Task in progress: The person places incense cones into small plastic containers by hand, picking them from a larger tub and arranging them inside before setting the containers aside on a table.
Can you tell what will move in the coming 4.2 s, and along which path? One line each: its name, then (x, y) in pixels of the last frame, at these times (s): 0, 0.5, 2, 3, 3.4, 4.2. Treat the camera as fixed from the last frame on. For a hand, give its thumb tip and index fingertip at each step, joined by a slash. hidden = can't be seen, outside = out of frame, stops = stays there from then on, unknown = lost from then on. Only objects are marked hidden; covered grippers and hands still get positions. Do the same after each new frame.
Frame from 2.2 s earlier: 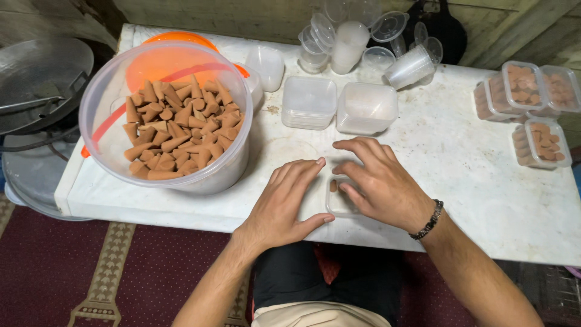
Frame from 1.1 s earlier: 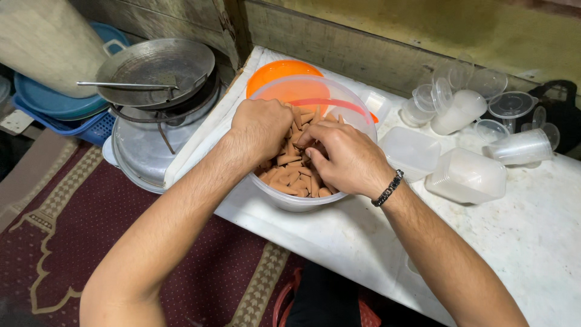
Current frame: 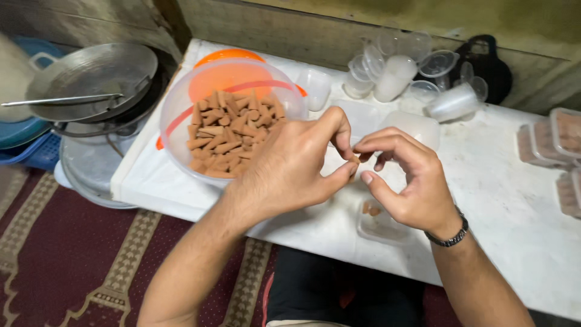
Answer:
brown incense cone: (354, 161) (405, 209) (382, 214) stops
left hand: (351, 164)/(341, 145) (399, 196)/(398, 180) (374, 245)/(383, 185) (198, 110)/(214, 91) (208, 109)/(211, 101) (218, 109)/(215, 101)
right hand: (363, 169)/(358, 153) (419, 213)/(416, 198) (406, 218)/(400, 206) (254, 114)/(247, 108) (249, 109)/(236, 104) (252, 114)/(240, 106)

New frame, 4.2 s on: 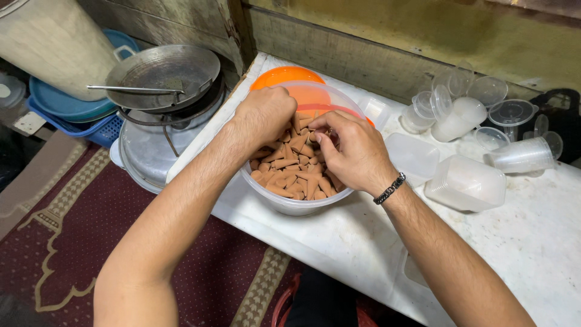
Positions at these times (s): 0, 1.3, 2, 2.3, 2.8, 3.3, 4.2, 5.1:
brown incense cone: hidden (507, 277) (455, 269) (452, 268) (453, 268) (454, 268) (462, 282) hidden
left hand: (282, 126)/(281, 118) (462, 249)/(473, 232) (431, 245)/(440, 236) (431, 244)/(440, 236) (431, 244)/(440, 236) (431, 245)/(440, 237) (369, 177)/(378, 155) (265, 153)/(272, 147)
right hand: (322, 139)/(312, 130) (494, 276)/(494, 262) (457, 273)/(458, 275) (454, 272)/(455, 274) (456, 273)/(454, 270) (454, 270)/(454, 269) (399, 170)/(396, 165) (317, 141)/(307, 132)

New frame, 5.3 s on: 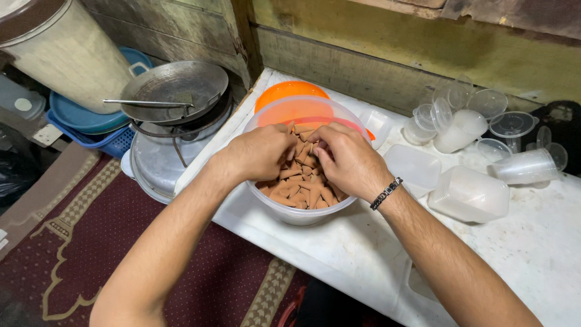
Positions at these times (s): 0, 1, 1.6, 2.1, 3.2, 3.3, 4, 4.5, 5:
brown incense cone: hidden hidden hidden hidden (431, 278) (425, 275) (420, 273) stops
left hand: (274, 163)/(285, 159) (279, 166)/(275, 152) (278, 164)/(275, 159) (310, 166)/(307, 159) (418, 254)/(429, 251) (416, 253)/(428, 251) (416, 254)/(428, 251) (419, 249)/(431, 241) (381, 208)/(387, 196)
right hand: (320, 153)/(312, 144) (319, 152)/(311, 145) (318, 155)/(311, 146) (353, 143)/(352, 130) (436, 278)/(434, 280) (430, 276)/(429, 278) (427, 283)/(426, 278) (449, 278)/(448, 270) (401, 194)/(396, 188)

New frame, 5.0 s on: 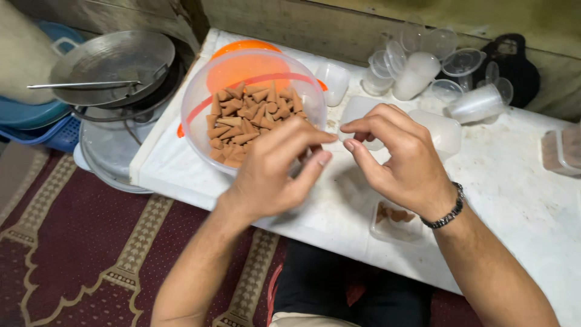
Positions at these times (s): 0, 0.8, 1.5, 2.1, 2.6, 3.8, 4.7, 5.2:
brown incense cone: hidden hidden hidden hidden hidden (429, 228) (391, 224) (390, 223)
left hand: (329, 152)/(333, 140) (240, 109)/(239, 107) (239, 95)/(238, 94) (237, 83)/(232, 85) (235, 87)/(228, 80) (417, 231)/(419, 223) (386, 204)/(392, 198) (386, 205)/(391, 199)
right hand: (350, 138)/(344, 132) (276, 95)/(263, 83) (282, 93)/(269, 78) (280, 97)/(268, 80) (281, 97)/(270, 80) (437, 234)/(433, 228) (393, 223)/(397, 224) (392, 223)/(396, 223)

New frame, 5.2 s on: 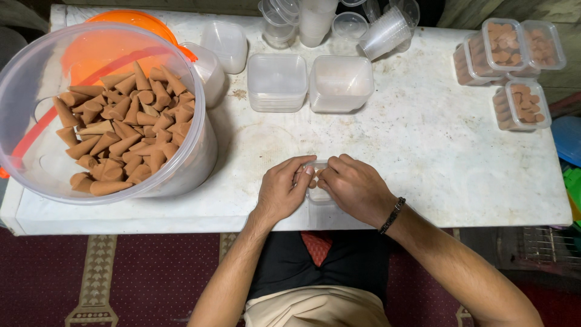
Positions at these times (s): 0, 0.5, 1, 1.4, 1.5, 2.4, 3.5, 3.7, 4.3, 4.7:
left hand: (310, 168)/(315, 160) (310, 168)/(316, 159) (310, 167)/(315, 158) (311, 168)/(316, 158) (311, 167)/(316, 158) (244, 217)/(248, 187) (157, 164)/(168, 143) (146, 156)/(152, 142) (132, 128)/(133, 120) (172, 122)/(164, 110)
right hand: (324, 183)/(328, 181) (325, 184)/(327, 180) (331, 183)/(332, 181) (330, 182)/(331, 182) (330, 183)/(331, 182) (274, 140)/(271, 130) (119, 80)/(94, 62) (118, 83)/(92, 63) (121, 80)/(95, 58) (127, 78)/(100, 47)

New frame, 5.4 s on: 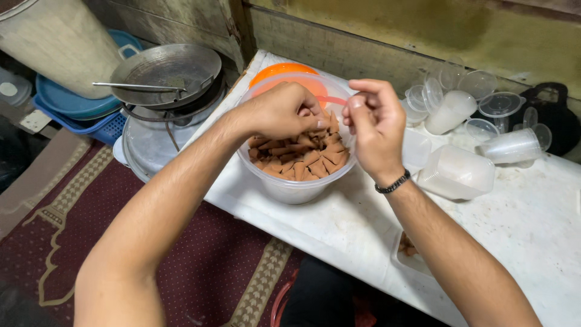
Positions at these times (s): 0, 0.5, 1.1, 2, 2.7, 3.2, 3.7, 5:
brown incense cone: (318, 121) (464, 242) (439, 254) (422, 256) (421, 260) (421, 260) (421, 260) hidden
left hand: (318, 123)/(318, 126) (466, 244)/(477, 238) (415, 227)/(425, 214) (415, 228)/(425, 222) (418, 229)/(426, 217) (414, 216)/(425, 201) (285, 111)/(293, 104) (292, 117)/(291, 113)
right hand: (357, 101)/(352, 85) (471, 259)/(467, 243) (456, 262)/(452, 251) (432, 261)/(432, 261) (446, 269)/(444, 261) (433, 220)/(430, 210) (325, 135)/(318, 129) (339, 101)/(335, 74)

